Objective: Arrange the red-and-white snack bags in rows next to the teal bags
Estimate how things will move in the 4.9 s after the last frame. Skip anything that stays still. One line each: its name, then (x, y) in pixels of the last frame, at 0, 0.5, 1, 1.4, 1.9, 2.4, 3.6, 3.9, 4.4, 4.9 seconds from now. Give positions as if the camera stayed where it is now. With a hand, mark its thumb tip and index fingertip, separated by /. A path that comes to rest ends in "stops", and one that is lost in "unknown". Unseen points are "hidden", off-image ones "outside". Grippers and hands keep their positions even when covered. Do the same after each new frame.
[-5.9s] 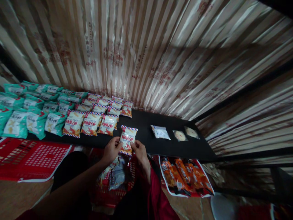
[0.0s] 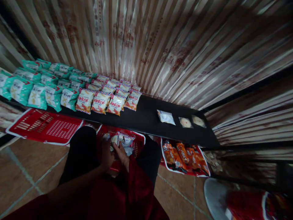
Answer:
red-and-white snack bag: (116, 141) (116, 144) (117, 146) (118, 145) (118, 145) (120, 147) (119, 137) (121, 136) (126, 137) (130, 130)
left hand: (111, 152)/(112, 142) (110, 152)/(115, 146) (111, 149)/(112, 146) (110, 147)/(108, 141) (112, 149)/(110, 139) (116, 152)/(116, 146) (119, 134)/(117, 132) (121, 132)/(119, 132) (125, 131)/(124, 131) (126, 130)/(125, 128)
right hand: (114, 143)/(114, 139) (119, 143)/(119, 142) (122, 147)/(122, 145) (122, 148)/(122, 147) unknown

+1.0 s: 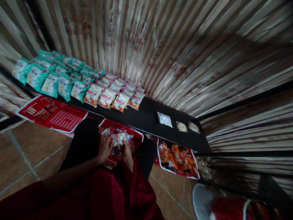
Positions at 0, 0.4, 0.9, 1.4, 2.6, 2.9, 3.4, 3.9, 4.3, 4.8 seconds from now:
red-and-white snack bag: (119, 139) (119, 139) (119, 139) (121, 140) (122, 131) (124, 130) (129, 131) (132, 126) (132, 124) (136, 119)
left hand: (112, 142)/(113, 140) (112, 140)/(110, 135) (114, 142)/(112, 132) (118, 144)/(117, 139) (123, 128)/(121, 126) (125, 127)/(122, 126) (129, 126)/(127, 126) (129, 126)/(127, 124) (129, 126)/(127, 122) (132, 122)/(130, 118)

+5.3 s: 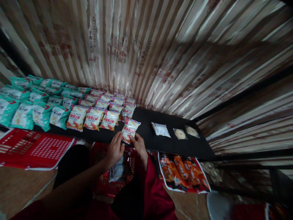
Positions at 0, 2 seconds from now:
red-and-white snack bag: (130, 130) (125, 120)
right hand: (130, 135)/(129, 134) (127, 127)/(131, 123)

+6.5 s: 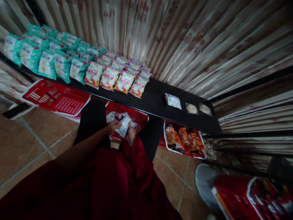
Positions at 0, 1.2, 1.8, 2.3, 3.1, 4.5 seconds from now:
left hand: (123, 124)/(121, 124) (121, 121)/(119, 124) (120, 121)/(119, 124) (119, 119)/(118, 123) (119, 119)/(117, 122) (118, 121)/(120, 122)
right hand: (131, 122)/(128, 123) (124, 122)/(124, 121) (123, 126)/(124, 122) (121, 128)/(122, 124) (122, 126)/(122, 124) (131, 123)/(127, 123)

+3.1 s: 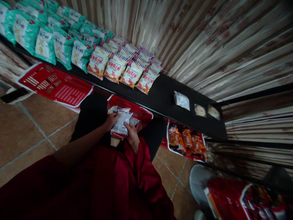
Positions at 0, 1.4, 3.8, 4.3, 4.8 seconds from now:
red-and-white snack bag: (122, 122) (129, 120) (129, 118) (124, 118) (130, 115)
left hand: (121, 115)/(119, 118) (121, 117)/(123, 119) (123, 111)/(124, 108) (123, 112)/(125, 111) (129, 111)/(128, 111)
right hand: (125, 123)/(125, 120) (134, 120)/(129, 119) (139, 121)/(138, 118) (128, 120)/(125, 119) (131, 121)/(128, 117)

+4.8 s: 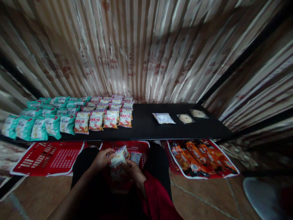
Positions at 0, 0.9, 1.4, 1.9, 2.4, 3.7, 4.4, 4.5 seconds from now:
red-and-white snack bag: (119, 158) (121, 156) (120, 152) (124, 143) (129, 129) (127, 123) stops
left hand: (116, 154)/(116, 154) (117, 159)/(118, 154) (117, 153)/(117, 148) (119, 147)/(118, 142) (119, 147)/(120, 138) (121, 141)/(124, 134) (117, 138)/(121, 132) (115, 135)/(118, 129)
right hand: (121, 164)/(119, 160) (125, 155)/(123, 153) (125, 152)/(122, 150) (124, 150)/(125, 147) (130, 135)/(131, 133) (128, 128)/(130, 127) stops

